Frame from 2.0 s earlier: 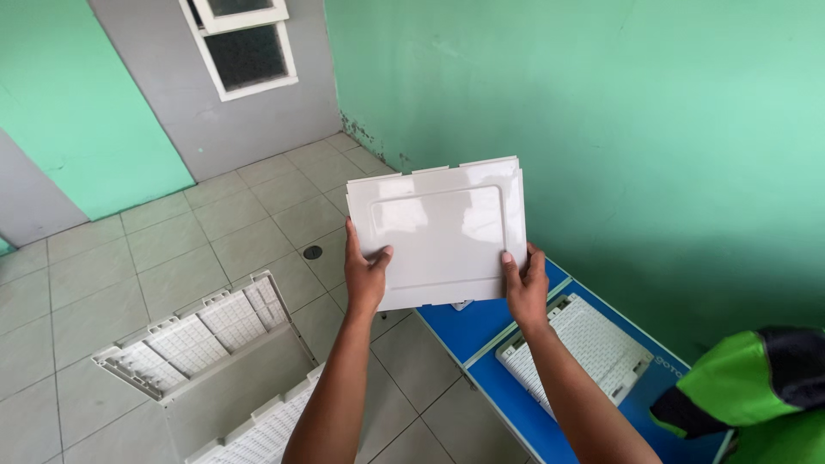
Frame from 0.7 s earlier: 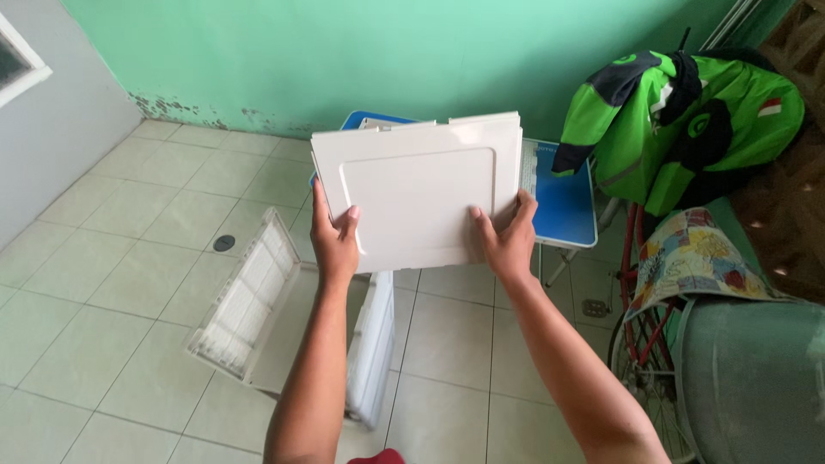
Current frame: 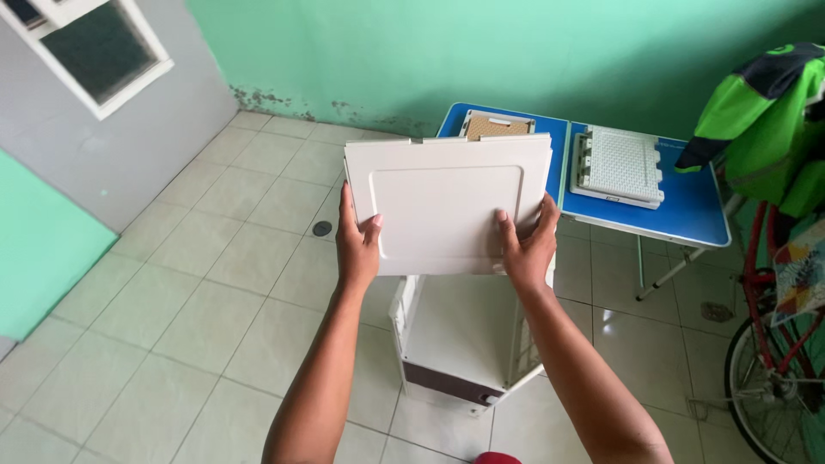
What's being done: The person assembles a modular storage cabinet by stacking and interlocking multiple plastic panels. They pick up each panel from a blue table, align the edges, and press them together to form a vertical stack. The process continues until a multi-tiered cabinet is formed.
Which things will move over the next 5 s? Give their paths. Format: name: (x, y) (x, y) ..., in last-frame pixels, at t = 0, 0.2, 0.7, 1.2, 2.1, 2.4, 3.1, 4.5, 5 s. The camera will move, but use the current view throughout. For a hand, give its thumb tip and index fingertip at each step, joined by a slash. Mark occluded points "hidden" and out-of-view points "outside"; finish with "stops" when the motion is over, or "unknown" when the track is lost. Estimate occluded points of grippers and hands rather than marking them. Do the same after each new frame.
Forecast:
plain white plastic panel: (447, 206) (435, 195) (356, 145) (358, 115) (448, 87) (473, 86) (504, 101) (486, 169) (484, 172)
left hand: (377, 216)/(346, 184) (368, 201)/(341, 168) (299, 147)/(276, 119) (318, 112)/(305, 87) (432, 65)/(439, 54) (462, 62)/(473, 53) (524, 73)/(541, 77) (532, 160)/(550, 187) (526, 169)/(545, 194)
right hand: (502, 216)/(545, 196) (484, 203)/(528, 184) (400, 150)/(432, 137) (394, 132)/(418, 125) (459, 114)/(473, 117) (474, 118)/(485, 122) (483, 121)/(484, 128) (449, 163)/(442, 173) (445, 163)/(442, 172)

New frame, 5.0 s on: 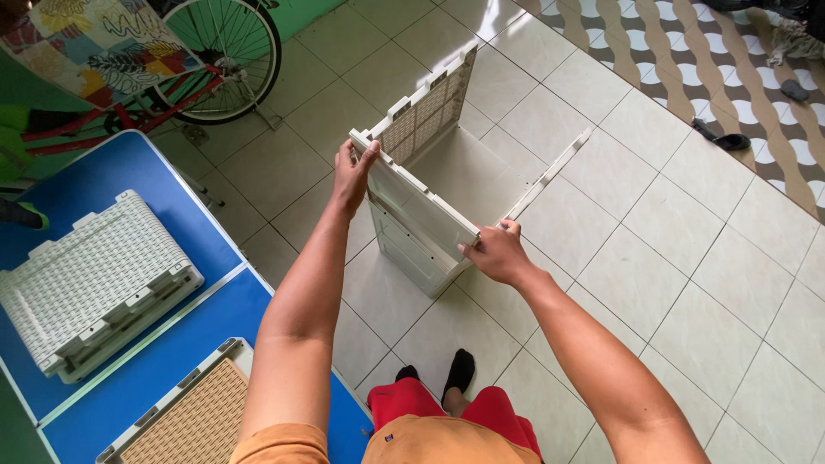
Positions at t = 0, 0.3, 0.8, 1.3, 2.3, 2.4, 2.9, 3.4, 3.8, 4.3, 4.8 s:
plain white plastic panel: (412, 205) (412, 202) (415, 207) (411, 209) (414, 216) (414, 217) (413, 217) (406, 205) (412, 215) (429, 228) (424, 211)
left hand: (376, 145)/(359, 137) (376, 149)/(357, 139) (378, 150)/(354, 137) (377, 150)/(353, 136) (385, 161)/(357, 147) (385, 165)/(359, 151) (382, 169)/(355, 165) (429, 254)/(424, 253) (434, 248)/(424, 244) (452, 250)/(424, 236) (461, 253)/(435, 240)
right hand: (461, 245)/(467, 244) (460, 242)/(465, 250) (455, 245)/(470, 250) (452, 247)/(464, 255) (464, 252)/(465, 250) (465, 253)/(466, 251) (466, 246)/(467, 240) (457, 240)/(452, 210) (458, 233)/(450, 199) (452, 194)/(457, 194) unknown

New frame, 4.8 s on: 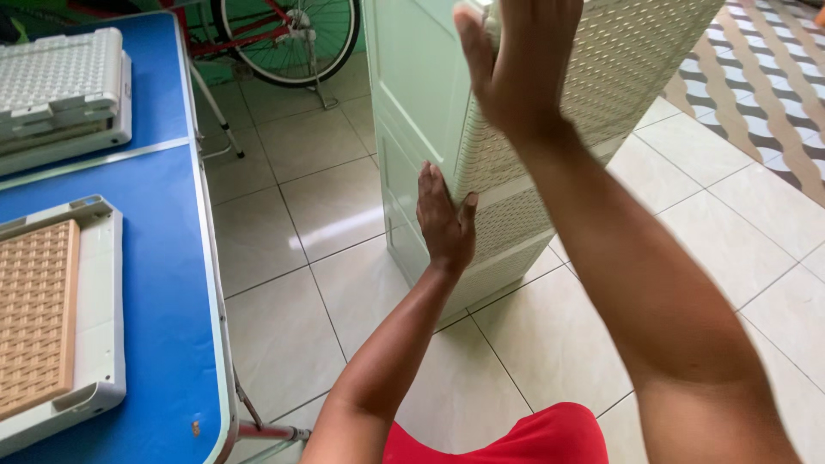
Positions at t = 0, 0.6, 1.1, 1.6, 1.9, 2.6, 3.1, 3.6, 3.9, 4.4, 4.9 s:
plain white plastic panel: (418, 71) (445, 47) (454, 60) (364, 82) stops
tan woven door panel: (32, 320) (32, 320) (32, 320) (32, 320) (32, 320) (32, 320) (32, 320) (32, 320) (32, 320) outside outside
left hand: (469, 197)/(434, 170) (390, 41)/(376, 37) (396, 43)/(398, 40) (393, 112)/(365, 86) (236, 143)/(170, 90) unknown

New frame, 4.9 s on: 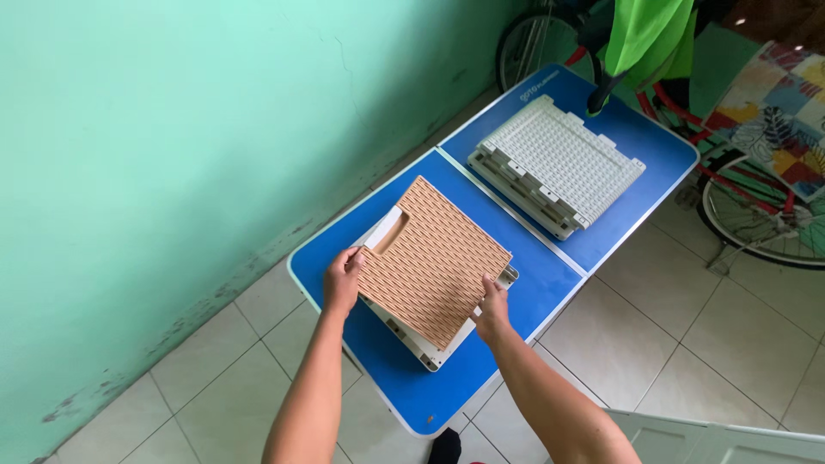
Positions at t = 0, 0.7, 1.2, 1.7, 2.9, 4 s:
tan woven door panel: (432, 262) outside outside outside outside outside
left hand: (362, 255)/(360, 249) outside outside outside outside outside
right hand: (485, 276)/(490, 281) (447, 458)/(473, 412) outside outside unknown

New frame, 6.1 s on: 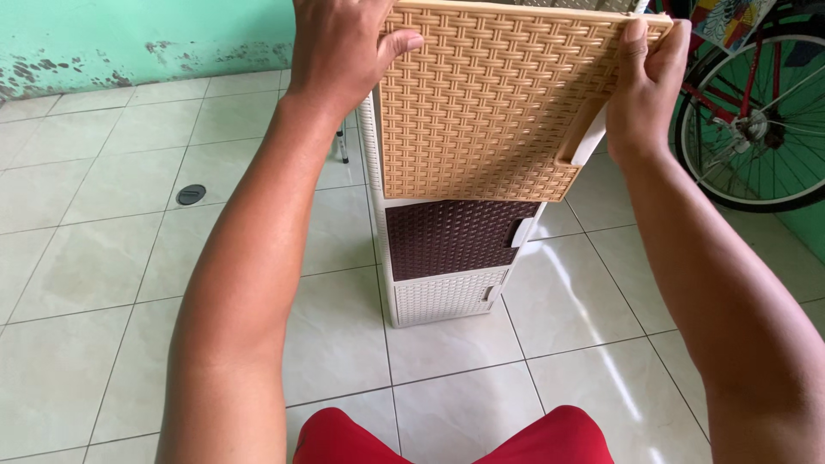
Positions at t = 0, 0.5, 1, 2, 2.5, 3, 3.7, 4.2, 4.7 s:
tan woven door panel: (496, 103) (497, 99) (491, 101) (480, 103) (480, 104) (475, 100) (484, 87) (509, 0) (509, 0)
right hand: (640, 34)/(639, 50) (580, 48)/(634, 22) (603, 73)/outside (594, 50)/outside (588, 71)/outside (579, 81)/outside (572, 80)/outside (617, 9)/outside outside

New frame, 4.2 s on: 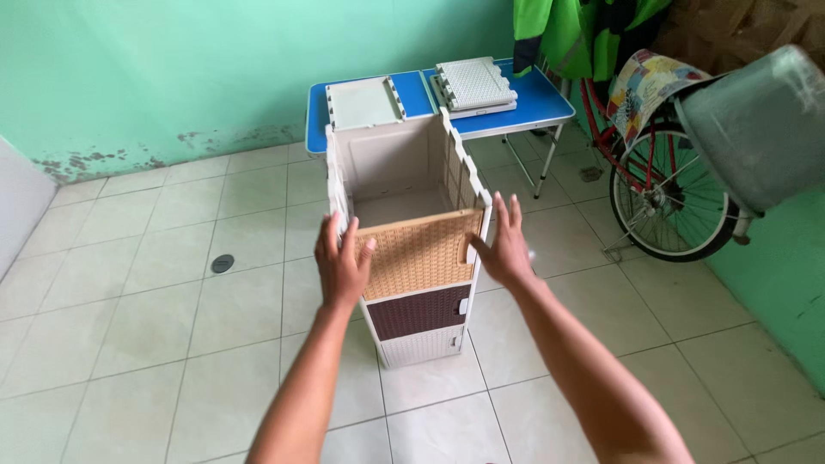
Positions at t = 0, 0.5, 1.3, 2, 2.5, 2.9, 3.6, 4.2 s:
white slotted shelf tray: (365, 103) (365, 103) (365, 103) (365, 103) (365, 103) (365, 103) (365, 103) (344, 102)
left hand: (371, 241)/(352, 217) (370, 204)/(343, 177) (165, 161)/(140, 136) (135, 63)/(126, 52) (172, 22)/(168, 15) (227, 19)/(225, 12) (322, 90)/(317, 77) (308, 109)/(310, 97)
right hand: (468, 239)/(501, 194) (490, 201)/(529, 141) (287, 152)/(322, 104) (235, 75)/(264, 44) (252, 39)/(276, 18) (286, 35)/(309, 18) (368, 91)/(386, 77) (370, 103)/(385, 101)

